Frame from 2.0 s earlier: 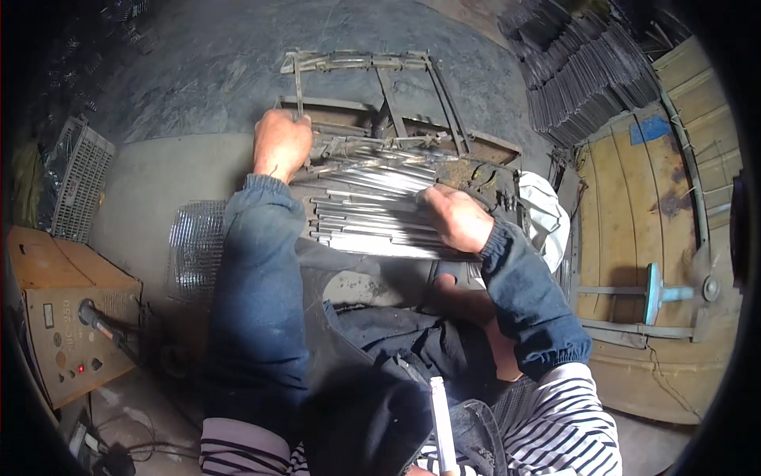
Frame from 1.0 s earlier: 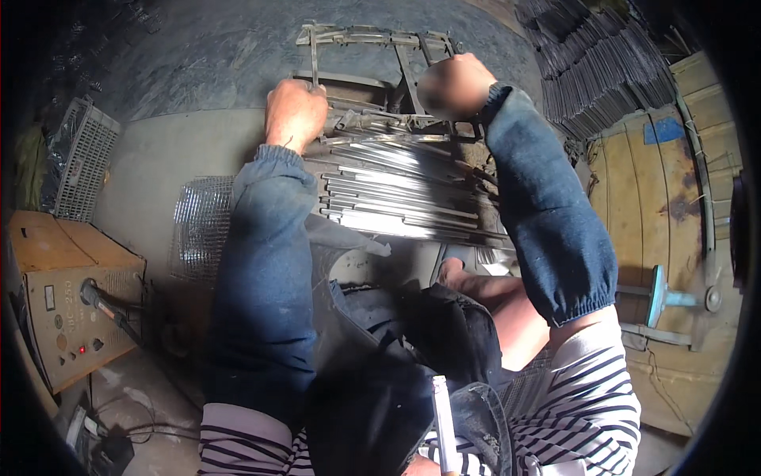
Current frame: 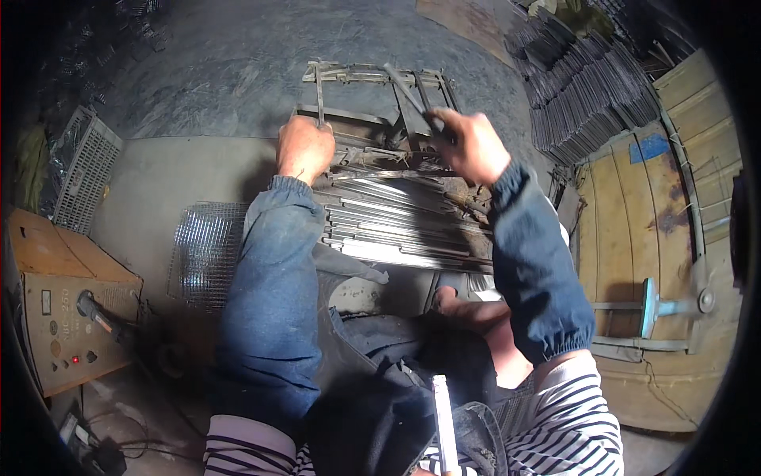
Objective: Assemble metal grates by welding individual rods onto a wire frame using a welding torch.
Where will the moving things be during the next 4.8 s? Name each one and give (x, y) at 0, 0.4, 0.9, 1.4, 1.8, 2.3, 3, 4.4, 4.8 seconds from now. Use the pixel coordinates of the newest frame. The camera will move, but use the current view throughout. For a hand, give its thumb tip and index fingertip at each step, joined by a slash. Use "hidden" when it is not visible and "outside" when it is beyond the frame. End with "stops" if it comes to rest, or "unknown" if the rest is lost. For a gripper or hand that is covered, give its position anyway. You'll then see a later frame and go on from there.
wire mesh panel: (209, 255) (209, 255) (209, 255) (209, 255) (209, 255) (209, 255) (209, 255) (250, 244) (177, 107)
metal rod: (419, 105) (397, 115) (398, 125) stops
metal rod: hidden hidden hidden (410, 221) (408, 114) (366, 120) (364, 124) stops
left hand: (330, 126)/(320, 132) (331, 128)/(320, 135) (329, 124)/(318, 130) (333, 123)/(322, 128) (334, 125)/(327, 131) (337, 124)/(326, 132) (332, 128)/(325, 133) (192, 333)/(188, 333) (109, 194)/(113, 192)
right hand: (442, 145)/(434, 118) (397, 125)/(403, 116) (412, 204)/(411, 197) (440, 244)/(428, 231) (415, 128)/(410, 110) (356, 102)/(360, 93) (350, 101)/(358, 89) (469, 156)/(469, 140) (462, 187)/(470, 147)

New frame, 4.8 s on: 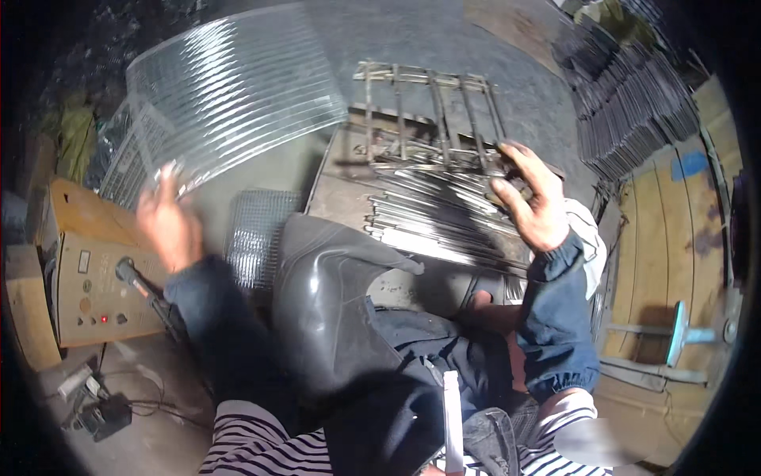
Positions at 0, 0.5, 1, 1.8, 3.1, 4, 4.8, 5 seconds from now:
wire mesh panel: (235, 98) (456, 111) (458, 112) (496, 134) (480, 134) (483, 137) (469, 132) (465, 131)
metal welding jig frame: (428, 119) (428, 119) (453, 117) (484, 137) (466, 133) (467, 137) (456, 132) (452, 131)
left hand: (167, 167)/(171, 166) (377, 123)/(356, 121) (370, 128)/(349, 120) (499, 180)/(504, 147) (467, 171)/(474, 147) (474, 171)/(480, 147) (456, 169)/(467, 148) (450, 167)/(461, 148)
right hand: (497, 185)/(505, 147) (506, 148)/(516, 134) (503, 157)/(513, 142) (545, 261)/(548, 245) (535, 257)/(540, 238) (534, 260)/(542, 239) (521, 247)/(527, 226) (520, 246)/(526, 226)

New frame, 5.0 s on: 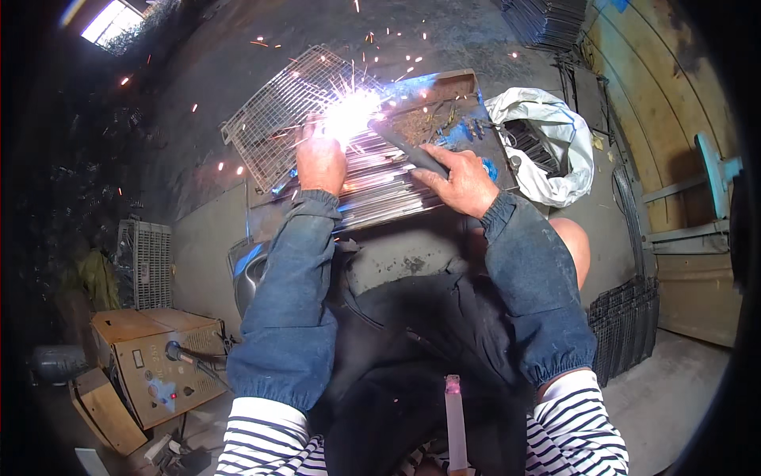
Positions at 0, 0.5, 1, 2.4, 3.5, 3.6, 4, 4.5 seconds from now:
welding torch: (411, 151) (397, 158) (383, 169) (430, 132) (366, 196) (359, 192) stops
left hand: (330, 144)/(331, 122) (307, 155)/(301, 129) (308, 157)/(302, 135) (294, 182)/(281, 155) (295, 185)/(286, 163) (290, 180)/(280, 156) stops
right hand: (419, 175)/(422, 149) (413, 187)/(414, 158) (395, 195)/(398, 166) (445, 171)/(450, 144) (375, 215)/(376, 198) (375, 214)/(374, 195) (376, 216)/(374, 188) (377, 216)/(374, 184)

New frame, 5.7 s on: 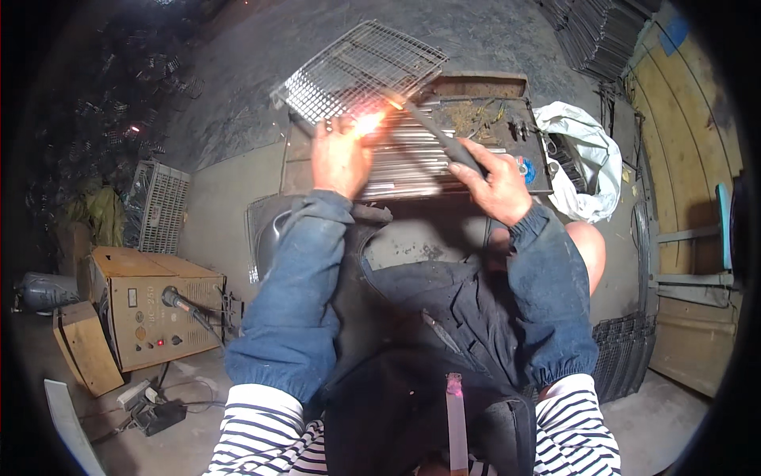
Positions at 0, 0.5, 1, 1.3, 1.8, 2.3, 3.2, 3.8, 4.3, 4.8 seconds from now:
wire mesh panel: (360, 74) (379, 66) (379, 66) (379, 66) (377, 67) (379, 66) (378, 63) stops
metal welding jig frame: (360, 79) (380, 69) (383, 70) (381, 71) (380, 72) (382, 71) (381, 65) stops
welding torch: (442, 138) (500, 127) (476, 126) (478, 126) (477, 128) (474, 125) (452, 124) (452, 127) (431, 136) (431, 140)
left hand: (368, 150)/(348, 118) (397, 115)/(396, 93) (409, 113)/(408, 85) (407, 111)/(407, 86) (411, 110)/(412, 91) (409, 110)/(408, 84) (380, 119)/(375, 91) (386, 122)/(375, 100) (366, 129)/(356, 98) (365, 138)/(360, 114)
right hand: (455, 170)/(458, 143) (511, 169)/(518, 145) (485, 157)/(495, 140) (487, 156)/(496, 139) (480, 152)/(489, 131) (484, 155)/(492, 137) (463, 153)/(473, 134) (459, 151)/(467, 131) (446, 166)/(451, 143) (442, 167)/(446, 143)

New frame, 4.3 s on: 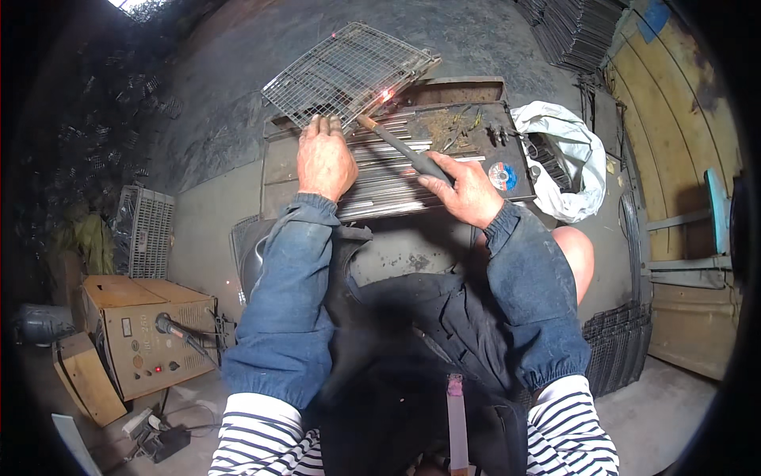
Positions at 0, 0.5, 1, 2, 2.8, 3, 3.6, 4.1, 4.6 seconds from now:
wire mesh panel: (346, 76) (347, 76) (332, 81) (333, 83) (328, 82) (333, 72) (425, 86) (419, 138) (418, 146)
metal welding jig frame: (347, 81) (348, 81) (332, 86) (338, 87) (325, 84) (325, 93) stops
welding torch: (408, 151) (408, 155) (439, 142) (449, 156) (447, 137) (465, 122) hidden hidden hidden
left hand: (342, 147)/(331, 116) (341, 156)/(335, 132) (352, 141)/(352, 109) (373, 155)/(364, 138) (278, 111)/(255, 114) (271, 89)/(275, 95) (320, 145)/(333, 147) (332, 182)/(350, 175) (319, 179)/(362, 190)
right hand: (424, 181)/(429, 156) (420, 182)/(423, 156) (453, 178)/(458, 153) (458, 183)/(464, 160) (462, 166)/(468, 137) (481, 157)/(488, 135) (453, 94)/(515, 36) (467, 121)/(512, 72) (472, 130)/(508, 81)

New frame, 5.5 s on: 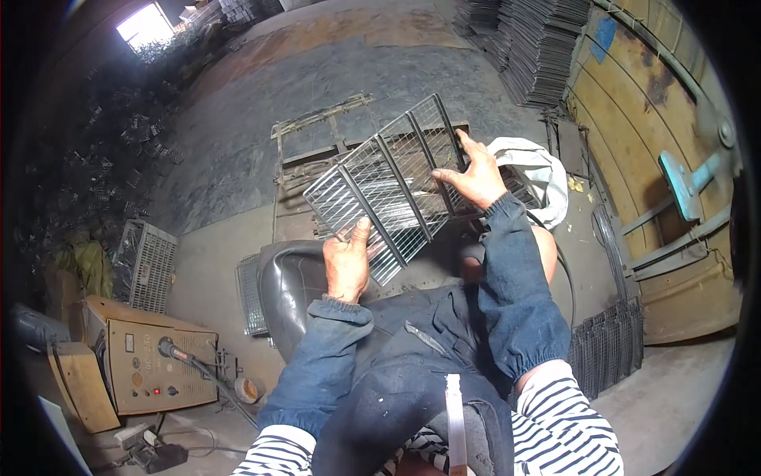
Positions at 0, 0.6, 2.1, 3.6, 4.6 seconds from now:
wire mesh panel: (386, 187) (363, 195) (374, 183) (368, 175) (371, 181)
welding torch: hidden (478, 204) (412, 179) (410, 175) (407, 168)
metal rod: (451, 133) (426, 156) (438, 147) (427, 146) (428, 148)
metal rod: (430, 162) (402, 173) (412, 167) (404, 166) (405, 166)
metal rod: (403, 188) (376, 194) (382, 185) (379, 180) (378, 179)
metal rod: (372, 217) (344, 218) (349, 204) hidden (348, 195)
left hand: (364, 221)/(369, 216) (334, 217)/(339, 215) (347, 204)/(342, 197) (339, 199)/(339, 195) (348, 201)/(341, 197)
right hand: (440, 174)/(460, 138) (483, 224)/(480, 193) (443, 217)/(435, 180) (433, 203)/(425, 172) (438, 201)/(431, 166)

